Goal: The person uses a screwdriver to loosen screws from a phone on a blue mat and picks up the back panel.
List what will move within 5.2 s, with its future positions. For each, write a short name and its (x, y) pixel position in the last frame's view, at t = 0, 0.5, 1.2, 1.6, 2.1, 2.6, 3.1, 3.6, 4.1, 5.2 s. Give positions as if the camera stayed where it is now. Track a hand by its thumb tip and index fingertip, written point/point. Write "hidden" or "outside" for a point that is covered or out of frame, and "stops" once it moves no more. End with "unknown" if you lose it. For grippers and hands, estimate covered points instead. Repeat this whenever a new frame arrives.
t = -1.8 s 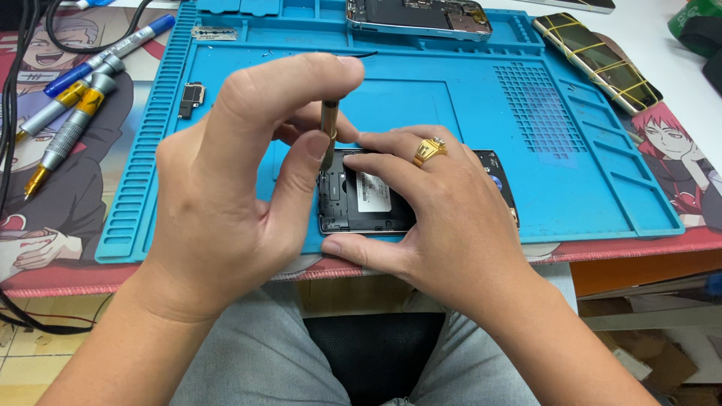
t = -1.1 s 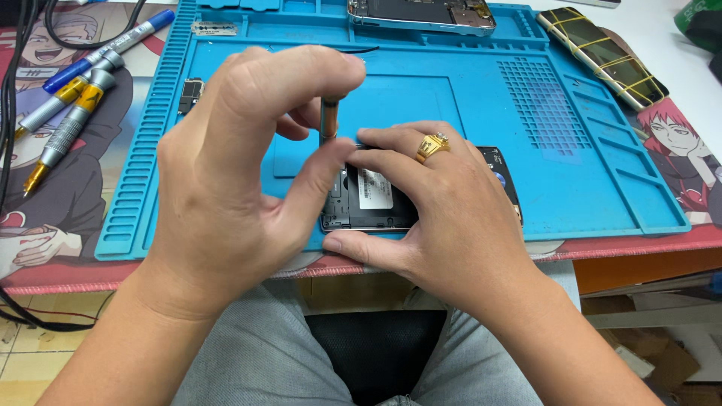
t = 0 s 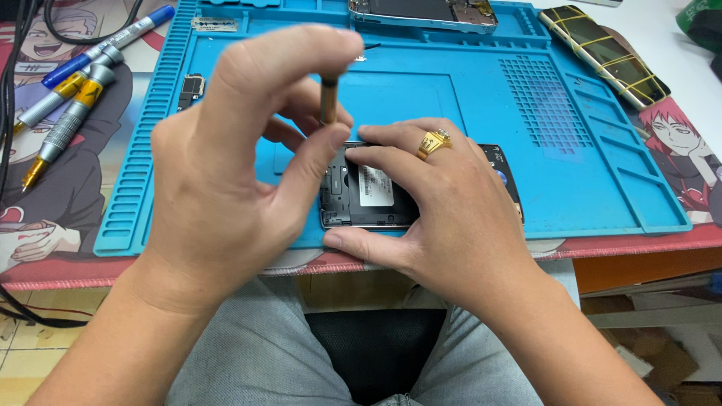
brass precision screwdriver: (328, 107) (218, 22) (227, 22) (289, 83) (303, 97) (303, 99) (304, 100) (306, 99) (265, 108) (320, 148)
left hand: (334, 121)/(338, 54) outside/(217, 8) outside (293, 79)/(239, 24) (308, 92)/(257, 37) (309, 96)/(258, 38) (310, 97)/(262, 40) (318, 102)/(265, 31) (288, 100)/(198, 32) (313, 156)/(308, 101)
right hand: (328, 240)/(348, 156) (329, 241)/(349, 157) (375, 167)/(375, 139) (371, 170)/(382, 146) (381, 164)/(388, 165) (381, 164)/(386, 164) (384, 167)/(387, 167) (377, 170)/(389, 171) (328, 247)/(352, 165) (333, 231)/(349, 163)

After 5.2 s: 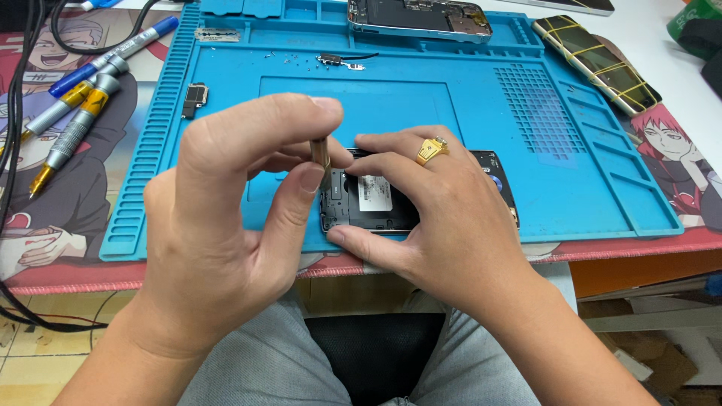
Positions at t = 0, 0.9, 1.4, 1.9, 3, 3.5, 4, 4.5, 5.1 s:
brass precision screwdriver: (320, 156) (316, 155) (319, 149) (326, 145) (200, 38) (199, 39) (264, 86) (287, 116) (289, 116)
left hand: (314, 163)/(309, 112) (328, 166)/(303, 113) (322, 161)/(309, 102) (319, 158)/(324, 95) (224, 29)/(173, 7) (216, 32)/(166, 8) (285, 87)/(225, 27) (305, 117)/(251, 52) (310, 115)/(253, 49)
right hand: (333, 236)/(348, 169) (333, 232)/(350, 175) (334, 234)/(348, 175) (335, 233)/(354, 173) (335, 232)/(352, 169) (334, 234)/(351, 171) (366, 178)/(372, 151) (370, 178)/(377, 178) (368, 179)/(377, 180)

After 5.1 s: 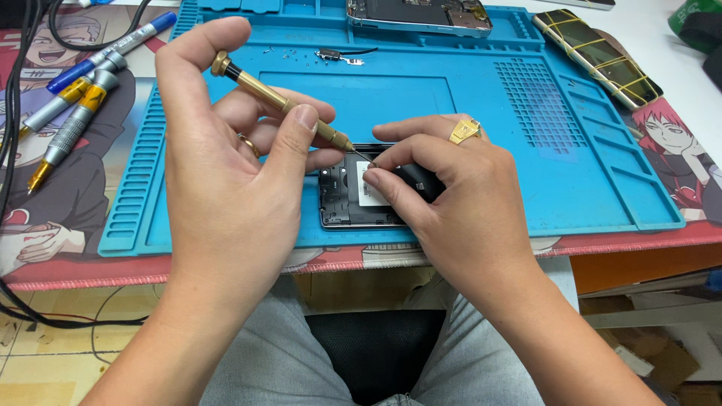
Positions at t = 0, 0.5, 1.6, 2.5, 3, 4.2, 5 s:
brass precision screwdriver: (288, 108) (276, 139) (330, 165) (329, 165) (330, 162) (279, 115) (280, 118)
left hand: (309, 107)/(251, 41) (303, 147)/(219, 50) (327, 171)/(340, 111) (342, 168)/(338, 124) (346, 186)/(341, 109) (299, 120)/(212, 49) (293, 118)/(210, 53)

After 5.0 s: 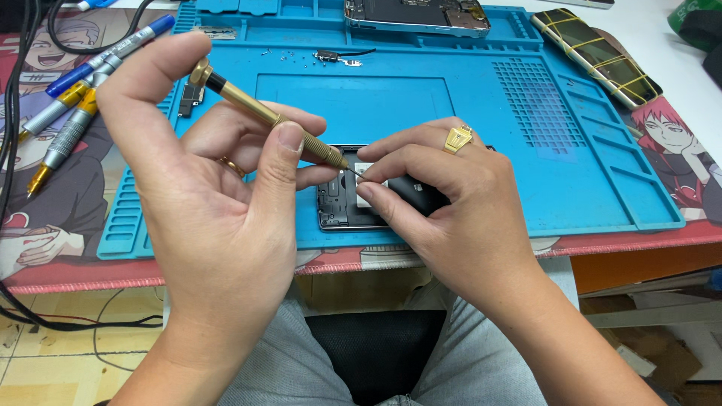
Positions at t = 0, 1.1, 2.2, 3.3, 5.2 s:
brass precision screwdriver: (275, 122) (287, 159) (331, 181) (331, 169) (230, 94)
left hand: (288, 122)/(204, 58) (302, 159)/(246, 80) (344, 168)/(350, 139) (339, 179)/(347, 114) (249, 92)/(179, 18)
right hand: (359, 185)/(368, 189) (331, 232)/(348, 176) (339, 223)/(343, 181) (336, 225)/(347, 177) outside/(555, 30)

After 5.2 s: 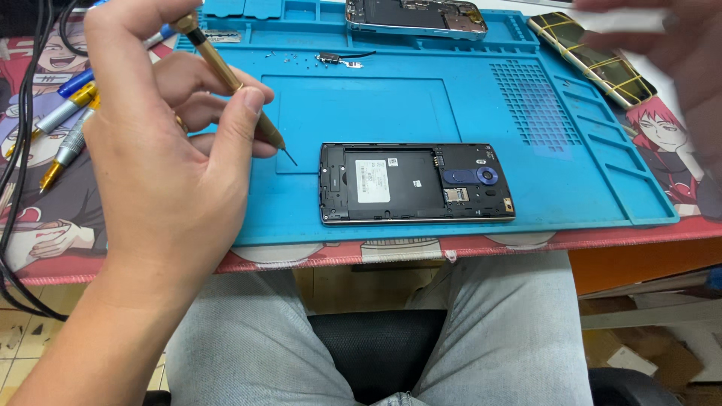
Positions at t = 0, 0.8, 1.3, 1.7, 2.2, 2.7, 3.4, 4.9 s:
brass precision screwdriver: (235, 87) (290, 72) (317, 70) (321, 72) (330, 90) (329, 108) (329, 108) (243, 26)
left hand: (252, 85)/(188, 14) (297, 82)/(270, 6) (338, 86)/(324, 5) (315, 96)/(325, 4) (319, 112)/(342, 34) (319, 113)/(349, 66) (318, 120)/(346, 64) (259, 39)/outside
right hand: outside/(546, 28) (455, 160)/(458, 147) (456, 161)/(459, 150) (457, 161)/(458, 150) (456, 160)/(458, 152) (442, 184)/(447, 155) (428, 219)/(432, 156) (431, 217)/(433, 157)

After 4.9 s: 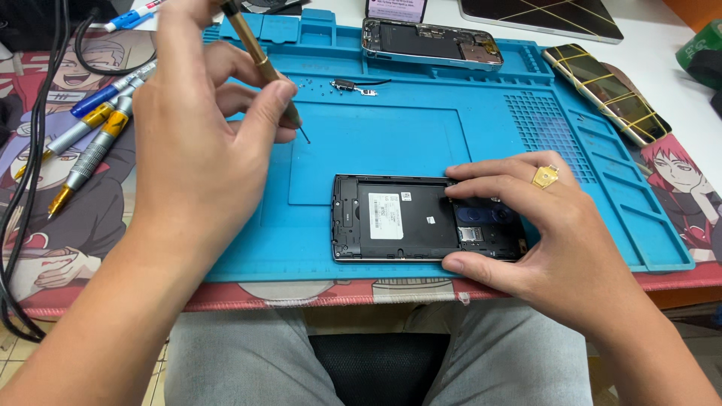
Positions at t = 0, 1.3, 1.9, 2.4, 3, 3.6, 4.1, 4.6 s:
brass precision screwdriver: (266, 70) (338, 133) (369, 150) (374, 162) (364, 144) (246, 66) (279, 106) (317, 138)
left hand: (280, 82)/(243, 16) (355, 157)/(326, 52) (361, 172)/(389, 101) (363, 174)/(406, 116) (362, 171)/(377, 78) (260, 68)/(244, 59) (300, 112)/(260, 54) (329, 158)/(306, 61)

